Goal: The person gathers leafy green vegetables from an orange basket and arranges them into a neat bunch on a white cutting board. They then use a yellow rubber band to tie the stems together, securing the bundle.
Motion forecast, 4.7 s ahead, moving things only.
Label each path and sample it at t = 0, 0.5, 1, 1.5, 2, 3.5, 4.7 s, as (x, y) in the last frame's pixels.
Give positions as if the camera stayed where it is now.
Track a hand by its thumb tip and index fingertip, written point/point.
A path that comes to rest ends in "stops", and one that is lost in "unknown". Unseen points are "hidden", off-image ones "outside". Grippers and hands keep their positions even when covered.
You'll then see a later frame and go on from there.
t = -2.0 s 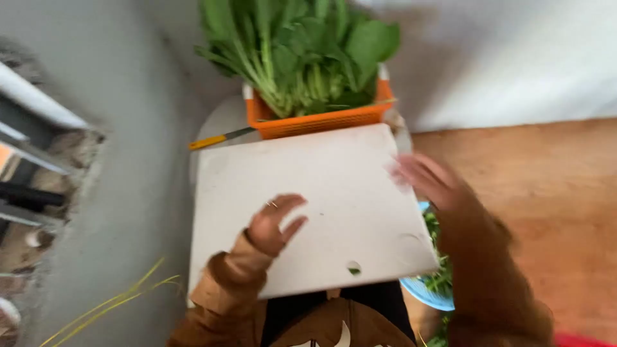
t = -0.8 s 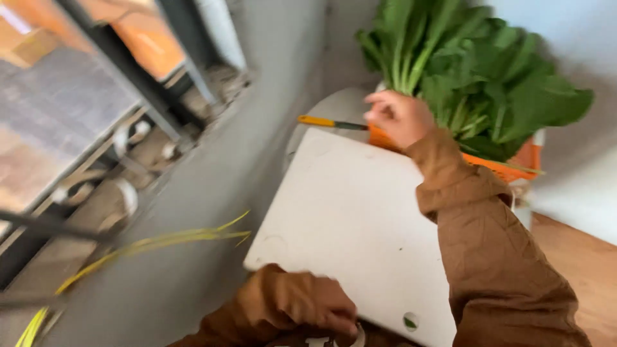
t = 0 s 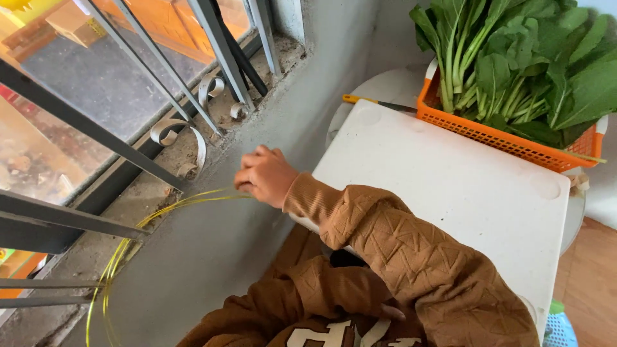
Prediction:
thin yellow tie: (145, 222) (243, 168) (449, 221) (429, 201) (440, 196) (448, 192) (435, 152)
left hand: (400, 317)/(398, 311) (259, 204)/(273, 183) (374, 181)/(369, 184) (365, 183)/(374, 172) (365, 178)/(358, 177) (347, 172)/(346, 176) (413, 214)/(422, 200)
right hand: (239, 188)/(239, 186) (368, 134)/(366, 132) (529, 238)/(523, 225) (512, 249)/(515, 223) (519, 240)/(517, 236) (535, 243)/(530, 243) (486, 101)/(503, 101)

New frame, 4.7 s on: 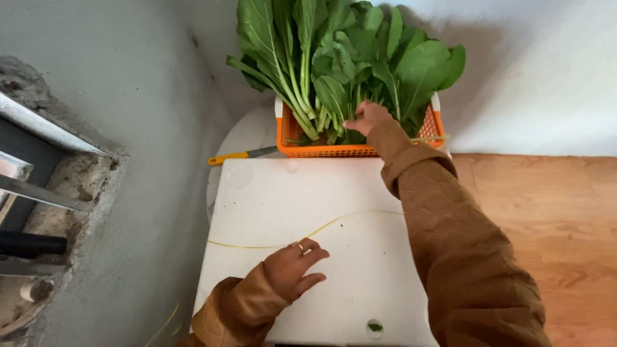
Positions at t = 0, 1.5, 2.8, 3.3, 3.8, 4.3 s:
green stalk with holey leaf: (364, 96) (334, 197) (324, 209) (304, 195) stops
small leafy green stalk: hidden (427, 229) (369, 208) (393, 239) (411, 225) (355, 220)
dark green leaf: hidden (369, 175) (349, 181) (347, 200) (338, 203) (335, 191)
left hand: (322, 275)/(326, 255) (357, 240)/(352, 233) (335, 241)/(326, 234) (353, 229)/(350, 229) (356, 228)/(348, 220) (354, 240)/(352, 234)
right hand: (342, 124)/(357, 115) (376, 244)/(372, 231) (368, 236)/(378, 233) (374, 271)/(375, 265) (387, 231)/(368, 223) (371, 256)/(368, 224)

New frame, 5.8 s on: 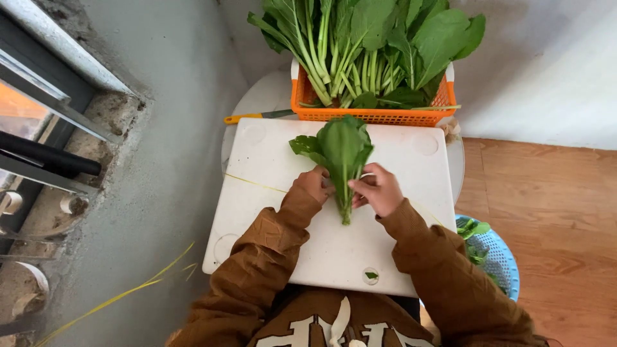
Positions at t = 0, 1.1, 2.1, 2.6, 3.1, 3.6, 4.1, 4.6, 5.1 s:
small leafy green stalk: (344, 164) (323, 144) stops
round-leafed green stalk: (368, 43) (368, 43) (368, 43) (355, 35) (370, 38) (348, 128) (388, 133) (364, 125) (350, 131)
left hand: (333, 191)/(327, 179) (347, 196)/(347, 188) (350, 203)/(347, 184) (340, 197)/(343, 187) (347, 167)/(344, 154) (321, 148)/(323, 153) (314, 141)/(320, 146) (362, 165)/(355, 159) (346, 158)/(345, 163)
right hand: (350, 184)/(358, 175) (338, 84)/(340, 87) (379, 85)/(390, 93) (334, 91)/(328, 90) (357, 81)/(355, 79) (381, 173)/(380, 164) (400, 167)/(394, 152) (372, 182)/(380, 175) (381, 180)/(380, 175)

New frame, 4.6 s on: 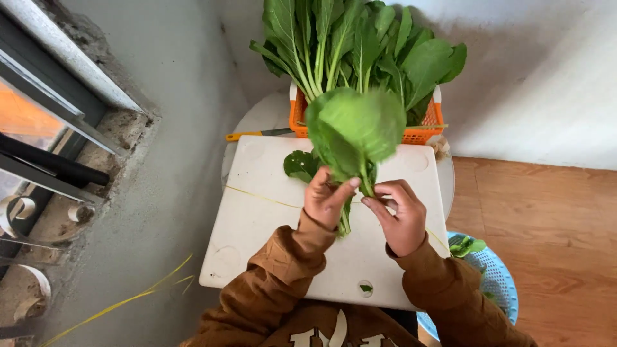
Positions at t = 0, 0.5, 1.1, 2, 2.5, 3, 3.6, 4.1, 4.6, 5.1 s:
round-leafed green stalk: (359, 145) (345, 150) (389, 155) (366, 167) stops
long leafy green stalk: hidden hidden hidden (386, 71) (383, 61) (422, 54) (347, 149) (320, 172) (310, 165) (318, 167)
pale green stem piece: hidden hidden hidden hidden hidden hidden (400, 187) (428, 192) (482, 216) hidden
left hand: (357, 182)/(350, 176) (342, 175)/(342, 180) (362, 206)/(340, 197) (355, 210)/(340, 198) (354, 220)/(343, 202) (365, 190)/(364, 182) (376, 190)/(357, 176) (365, 192)/(365, 183) (342, 176)/(351, 172) (343, 193)/(358, 173)
right hand: (366, 197)/(374, 191) (375, 196)/(374, 191) (377, 191)/(385, 186) (365, 115)/(368, 119) (360, 83)/(370, 67) (448, 107)/(469, 92) (396, 198)/(380, 190) (413, 197)/(404, 205) (478, 215)/(471, 236) (495, 242)/(490, 233)

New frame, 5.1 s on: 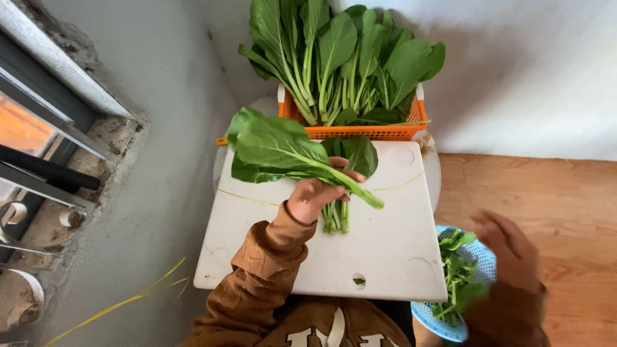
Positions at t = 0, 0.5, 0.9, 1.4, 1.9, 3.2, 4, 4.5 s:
long leafy green stalk: (308, 162) (342, 158) (364, 154) (410, 130) (342, 169) (336, 158) stops
slender green stalk: hidden hidden hidden hidden hidden (344, 52) (323, 158) (319, 155)
left hand: (334, 186)/(348, 166) (349, 204)/(339, 177) (344, 188)/(349, 177) (348, 191)/(341, 175) (338, 206)/(335, 196) (339, 178)/(337, 162) (320, 166)/(317, 158) (340, 195)/(337, 181)
right hand: (482, 230)/(477, 222) (374, 219)/(383, 207) (376, 220)/(382, 212) (377, 199)/(388, 196) (343, 215)/(348, 202) (365, 97)/(350, 112) (334, 186)/(338, 185) (376, 137)/(373, 138)

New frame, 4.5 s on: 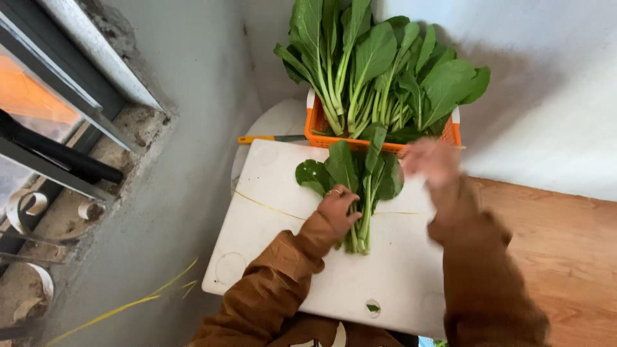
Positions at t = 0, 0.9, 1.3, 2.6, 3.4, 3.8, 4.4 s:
light green leaf: hidden (419, 102) (362, 151) (488, 331) hidden hidden hidden
broad green leaf with stem: (446, 89) (446, 89) (446, 89) (446, 89) (484, 52) (477, 108) (357, 187)
left hand: (360, 214)/(358, 198) (371, 189)/(368, 174) (368, 185)/(352, 164) (368, 230)/(372, 211) (363, 229)/(367, 212) (379, 209)/(380, 194) (331, 174)/(324, 164)
right hand: (406, 159)/(402, 159) (412, 146)/(411, 153) (377, 199)/(378, 206) (551, 260)/(562, 248) (440, 100)/(447, 110) (429, 131)/(417, 133) (356, 212)/(368, 225)

